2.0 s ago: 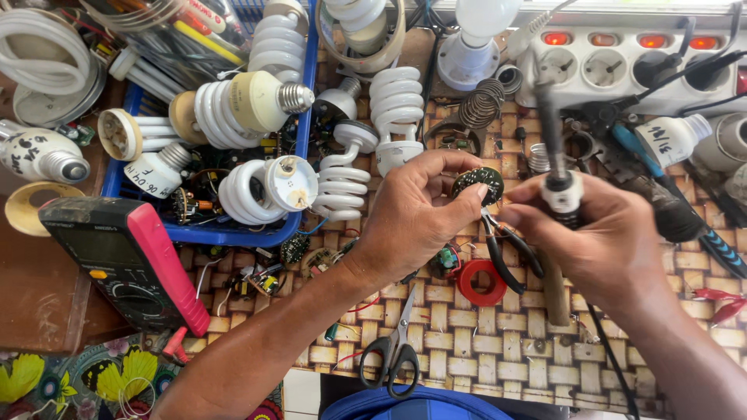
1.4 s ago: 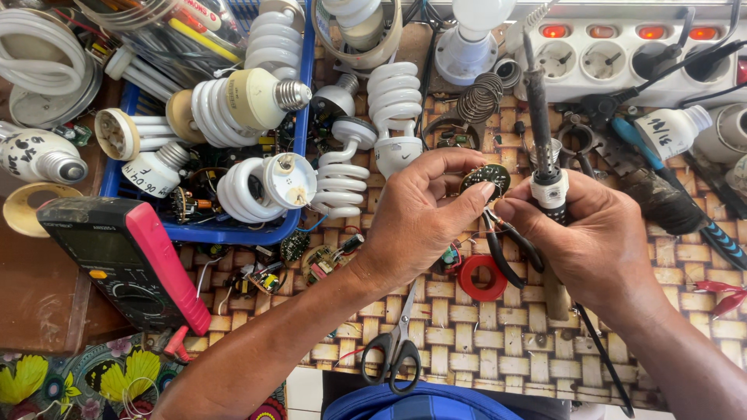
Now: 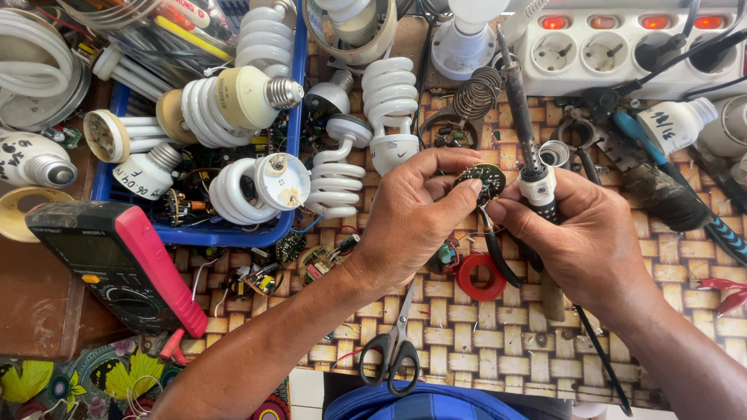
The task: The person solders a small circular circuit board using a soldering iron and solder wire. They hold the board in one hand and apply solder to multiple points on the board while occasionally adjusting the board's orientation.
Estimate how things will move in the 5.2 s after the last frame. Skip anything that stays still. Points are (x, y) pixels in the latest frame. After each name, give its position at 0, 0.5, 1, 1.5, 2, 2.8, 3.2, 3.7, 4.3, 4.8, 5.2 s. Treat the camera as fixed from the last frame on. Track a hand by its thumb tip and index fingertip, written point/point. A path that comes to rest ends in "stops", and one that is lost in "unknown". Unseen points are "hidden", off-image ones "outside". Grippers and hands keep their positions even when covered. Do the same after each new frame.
small round green circuit board: (481, 183) (475, 188) (458, 169) (439, 152) (442, 151) (439, 149) (438, 145) (439, 144) stops
soldering iron with white collar: (537, 184) (531, 186) (589, 176) (592, 185) (589, 183) (578, 183) (575, 184) (576, 183) (578, 184) (582, 184) (587, 184)
left hand: (480, 184)/(482, 164) (474, 183)/(478, 168) (454, 169)/(458, 158) (430, 151)/(439, 130) (433, 153)/(441, 131) (433, 153)/(438, 134) (432, 146)/(435, 129) (434, 145)/(432, 125) (435, 143)/(436, 125) stops
right hand: (494, 207)/(503, 206) (490, 208)/(496, 208) (582, 196)/(582, 164) (569, 199)/(587, 169) (569, 192)/(579, 170) (559, 189)/(573, 168) (555, 190)/(574, 165) (554, 187)/(576, 169) (555, 187)/(579, 169) (555, 187)/(581, 169) (562, 187)/(588, 167)

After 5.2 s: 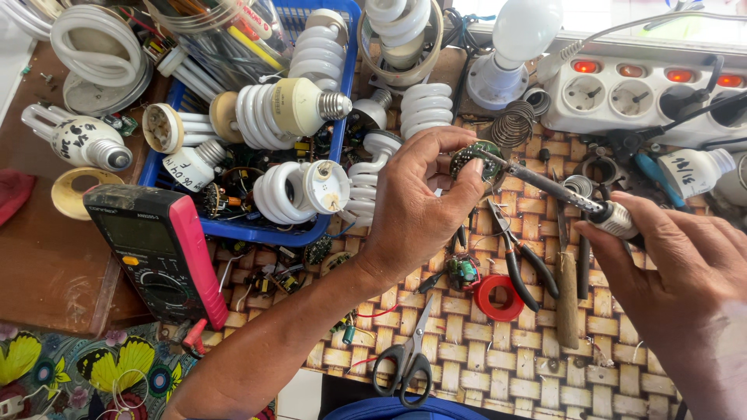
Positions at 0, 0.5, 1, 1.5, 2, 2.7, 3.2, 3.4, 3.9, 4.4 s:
small round green circuit board: (479, 162) (478, 161) (472, 162) (465, 164) (474, 165) (507, 190) (521, 205) (531, 215) (544, 240) (543, 243)
soldering iron with white collar: (612, 218) (614, 218) (611, 220) (608, 222) (635, 217) (608, 228) (611, 221) (623, 216) (622, 238) (621, 237)
left hand: (472, 166)/(477, 145) (477, 166)/(478, 143) (471, 167)/(475, 149) (462, 171)/(471, 149) (470, 170)/(478, 147) (510, 192)/(518, 180) (521, 217)/(529, 188) (525, 230)/(538, 200) (538, 246)/(559, 218) (547, 251)/(553, 220)
right hand: (587, 219)/(614, 202) (586, 217)/(619, 203) (583, 216)/(618, 203) (583, 220)/(617, 206) (605, 217)/(637, 197) (561, 240)/(567, 217) (565, 226)/(568, 232) (583, 221)/(583, 217) (573, 249)/(573, 237) (567, 254)/(572, 238)

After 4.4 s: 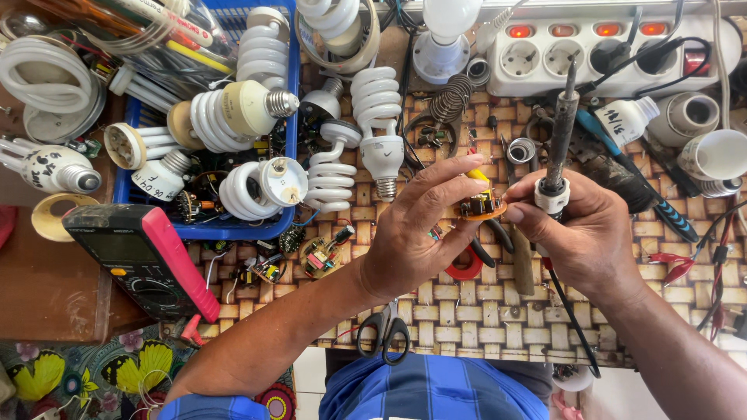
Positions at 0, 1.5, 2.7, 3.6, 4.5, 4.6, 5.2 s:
small round green circuit board: (482, 207) (441, 154) (496, 205) (482, 202) (485, 199) (487, 202) (496, 205)
soldering iron with white collar: (552, 192) (550, 169) (563, 201) (549, 212) (557, 201) (559, 198) (559, 188)
left hand: (482, 214)/(479, 186) (443, 170)/(443, 139) (483, 213)/(479, 183) (473, 207)/(468, 191) (481, 216)/(484, 169) (482, 217)/(485, 171) (496, 233)/(491, 184)
right hand: (508, 213)/(512, 198) (539, 180)/(544, 152) (522, 210)/(527, 201) (509, 216)/(514, 208) (514, 208)/(517, 201) (517, 205)/(520, 201) (529, 205)/(523, 195)

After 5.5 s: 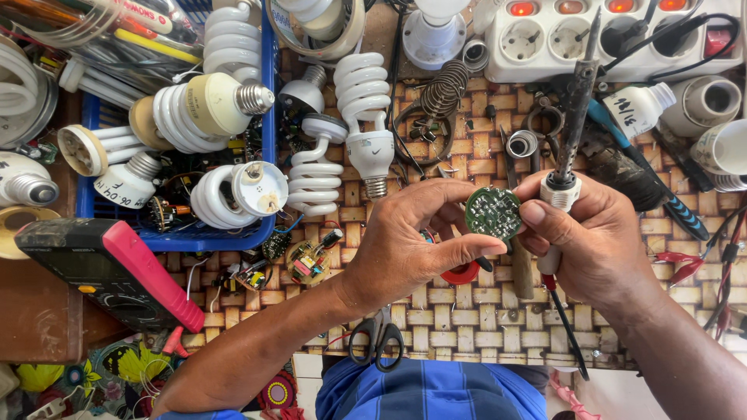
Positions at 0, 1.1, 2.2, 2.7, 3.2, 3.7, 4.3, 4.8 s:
small round green circuit board: (494, 213) (481, 214) (469, 201) (476, 203) (445, 173) (404, 138) stops
soldering iron with white collar: (560, 190) (559, 197) (565, 199) (551, 190) (556, 185) (568, 176) (553, 174) (548, 173)
left hand: (495, 252)/(490, 199) (488, 246)/(487, 190) (471, 236)/(480, 178) (472, 234)/(478, 172) (458, 207)/(447, 149) (420, 167)/(390, 101) (420, 160)/(401, 109) (422, 162)/(404, 107)
right hand: (529, 210)/(521, 199) (520, 219)/(514, 203) (521, 214)/(524, 202) (513, 207)/(511, 197) (522, 201)/(531, 167) (541, 196)/(557, 153) (530, 188)/(544, 155) (526, 179)/(535, 154)

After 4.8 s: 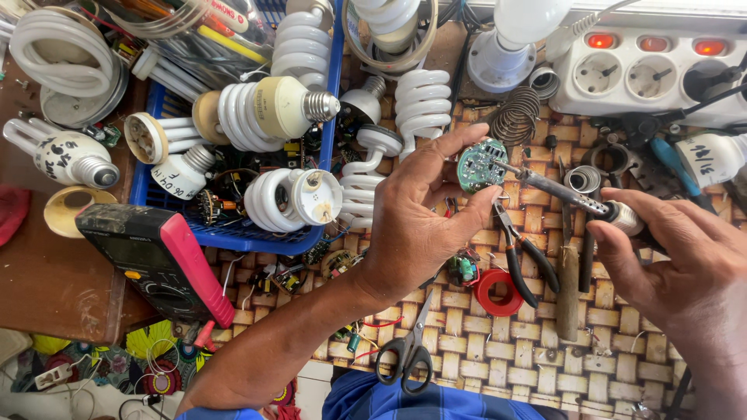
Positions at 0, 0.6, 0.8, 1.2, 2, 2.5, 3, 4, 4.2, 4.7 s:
right hand: (596, 221)/(607, 195) (595, 215)/(611, 193) (597, 218)/(614, 196) (596, 214)/(614, 191) (607, 220)/(624, 184) (606, 215)/(616, 186) (603, 215)/(624, 188) stops

